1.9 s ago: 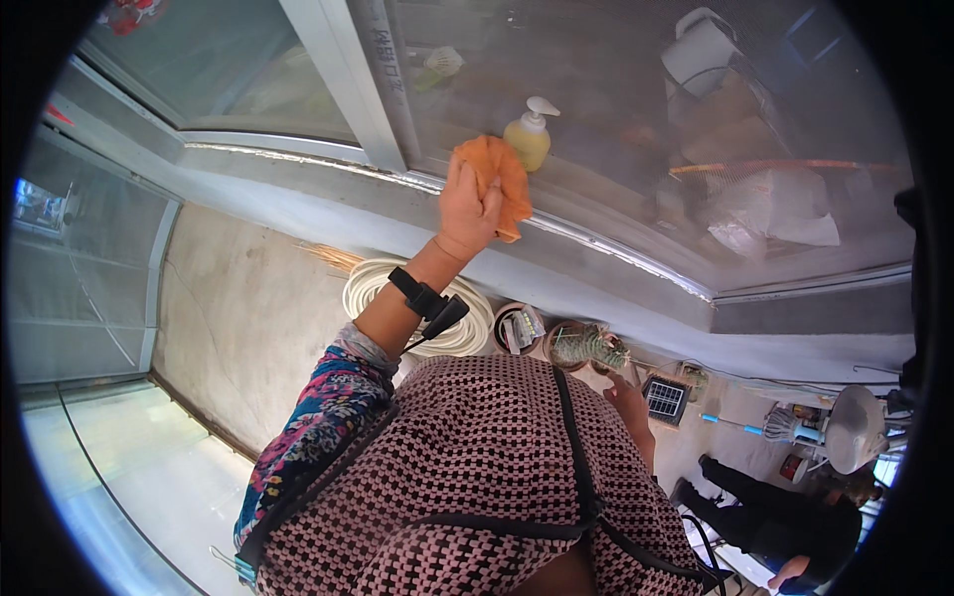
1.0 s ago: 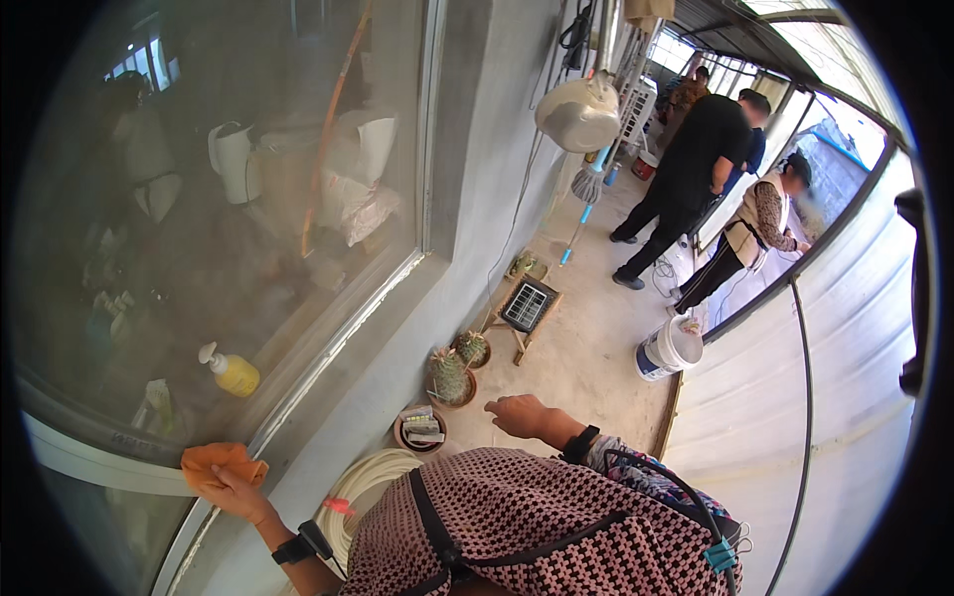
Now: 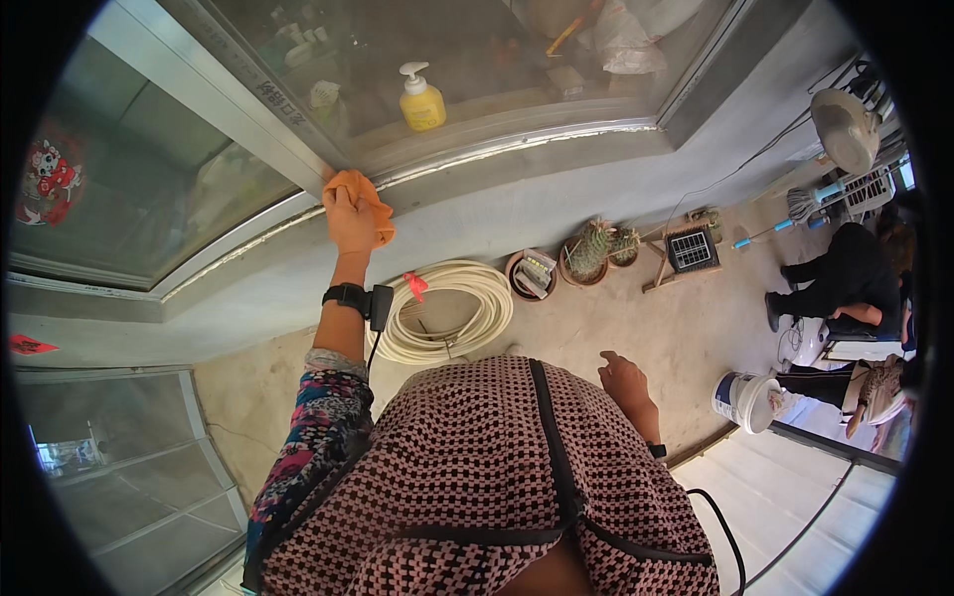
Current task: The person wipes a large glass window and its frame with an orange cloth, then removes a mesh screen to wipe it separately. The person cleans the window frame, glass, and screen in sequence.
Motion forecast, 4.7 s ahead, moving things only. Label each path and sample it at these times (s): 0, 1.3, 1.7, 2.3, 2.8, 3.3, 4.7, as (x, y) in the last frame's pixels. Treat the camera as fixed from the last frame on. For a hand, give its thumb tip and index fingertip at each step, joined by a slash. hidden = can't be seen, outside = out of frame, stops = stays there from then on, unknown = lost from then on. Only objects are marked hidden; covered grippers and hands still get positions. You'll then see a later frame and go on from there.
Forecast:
orange cloth: (365, 203) (484, 157) (386, 220) (229, 149) (239, 101) (305, 193) (318, 213)
left hand: (361, 196)/(350, 187) (498, 168)/(503, 149) (375, 197)/(380, 179) (210, 147)/(200, 125) (244, 111)/(215, 90) (323, 192)/(323, 169) (353, 220)/(357, 196)
right hand: (602, 371)/(605, 356) (594, 380)/(598, 369) (525, 417)/(534, 403) (505, 406)/(514, 392) (524, 428)/(533, 418) (503, 439)/(511, 431) (489, 448)/(498, 441)

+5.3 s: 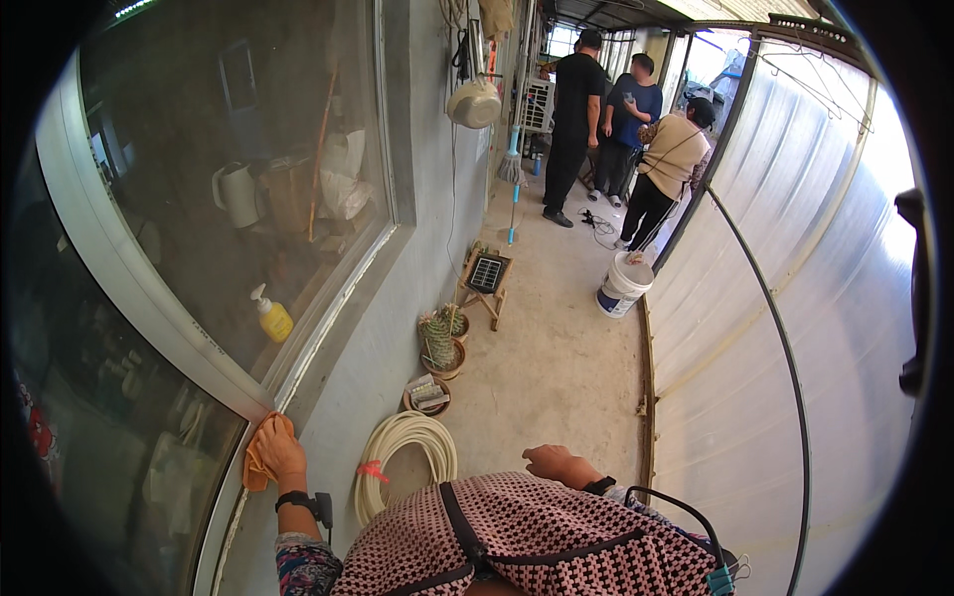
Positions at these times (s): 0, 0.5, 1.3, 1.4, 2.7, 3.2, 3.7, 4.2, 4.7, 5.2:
orange cloth: (262, 453) (262, 452) (262, 453) (262, 452) (260, 458) (260, 460) (262, 456) (259, 449) (320, 439) (282, 425)
left hand: (290, 440)/(277, 417) (290, 438)/(278, 418) (291, 439)/(278, 417) (291, 439)/(278, 417) (289, 439)/(277, 419) (292, 442)/(280, 420) (287, 439)/(280, 418) (272, 436)/(267, 419) (290, 431)/(291, 421) (246, 433)/(246, 424)

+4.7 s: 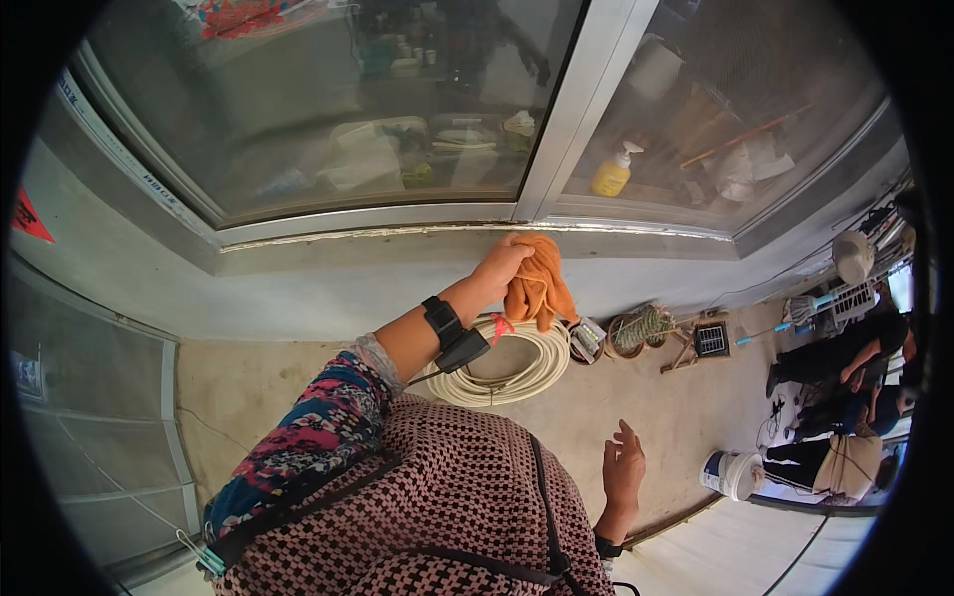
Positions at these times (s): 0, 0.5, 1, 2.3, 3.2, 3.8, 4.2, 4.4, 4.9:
orange cloth: (538, 279) (524, 233) (355, 237) (167, 201) (82, 95) hidden hidden hidden (79, 107)
left hand: (530, 245)/(538, 241) (493, 200)/(501, 195) (318, 215)/(327, 206) (198, 203)/(182, 191) unknown
right hand: (612, 445)/(624, 423) (586, 451)/(593, 431) (510, 410)/(513, 387) (440, 397)/(449, 382) unknown

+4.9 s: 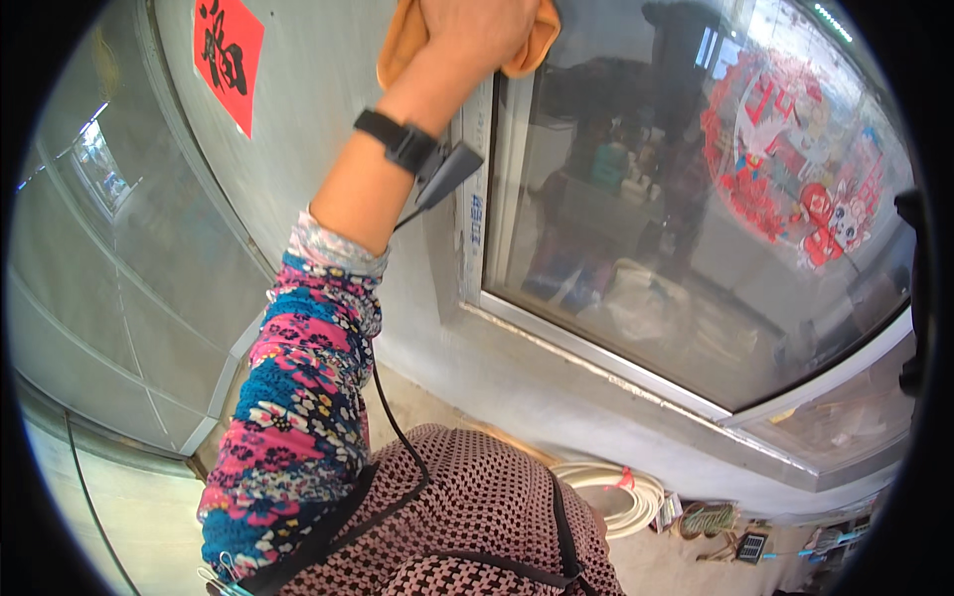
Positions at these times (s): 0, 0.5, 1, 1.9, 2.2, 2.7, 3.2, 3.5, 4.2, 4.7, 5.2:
orange cloth: (468, 33) (468, 254) (485, 298) (768, 224) (809, 334) (680, 264) (547, 255) (711, 295) (684, 379) (550, 314) (491, 298)
left hand: outside (491, 263)/(496, 246) (503, 312)/(504, 292) (802, 273)/(819, 243) (809, 364)/(828, 354) (698, 298)/(707, 276) (587, 257)/(560, 222) (732, 333)/(745, 311) (685, 395)/(696, 394) (559, 327)/(571, 319) (502, 298)/(483, 285)

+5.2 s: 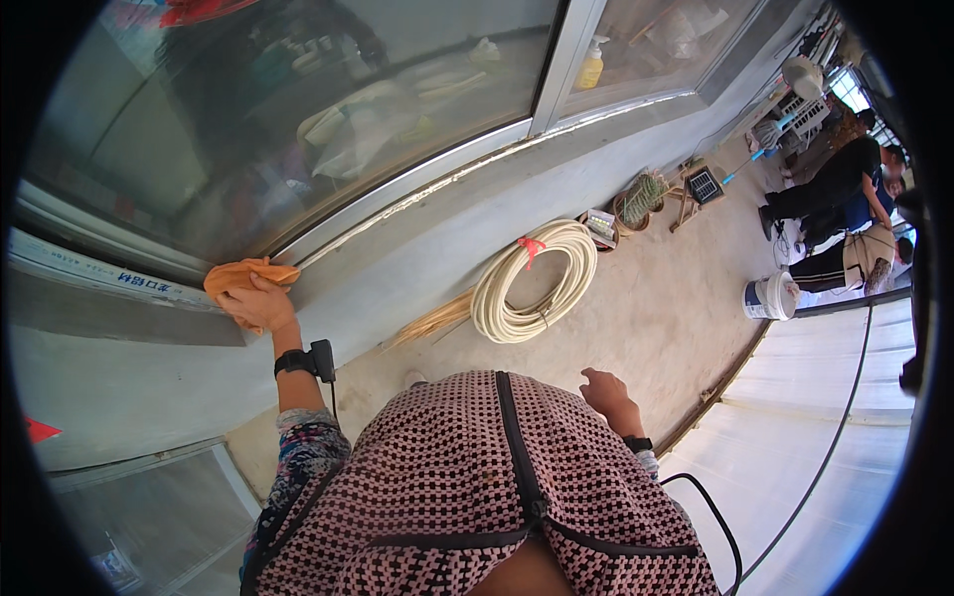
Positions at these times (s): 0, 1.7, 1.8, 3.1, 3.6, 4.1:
orange cloth: (249, 283) (289, 422) (294, 428) (262, 558) (205, 560) (135, 548)
left hand: (254, 272)/(235, 283) (262, 404)/(273, 377) (268, 413)/(279, 387) outside (206, 570)/(207, 561) (129, 554)/(125, 542)
right hand: (582, 387)/(584, 374) (455, 367)/(441, 346) (437, 369)/(418, 347) (253, 563)/(249, 556) (193, 557)/(191, 555) (152, 507)/(143, 502)

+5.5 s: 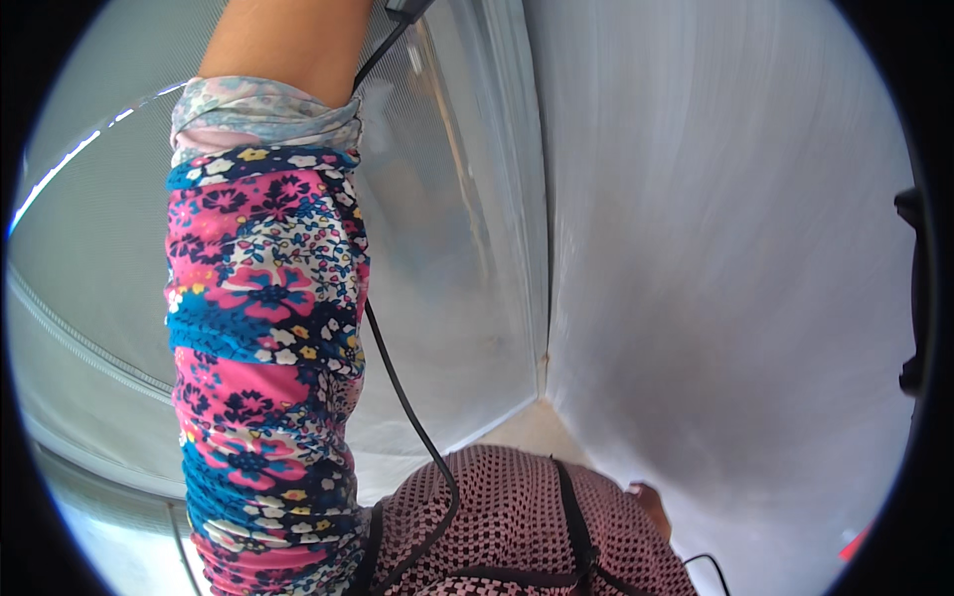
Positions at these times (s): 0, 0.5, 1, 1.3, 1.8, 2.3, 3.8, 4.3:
orange cloth: hidden (536, 29) (470, 67) (481, 157) (465, 235) (465, 284) hidden outside
right hand: (626, 494)/(631, 486) (656, 523)/(660, 515) (695, 524)/(700, 515) (706, 540)/(710, 527) (679, 585)/(684, 572) outside (609, 445)/(608, 429) (613, 463)/(613, 448)

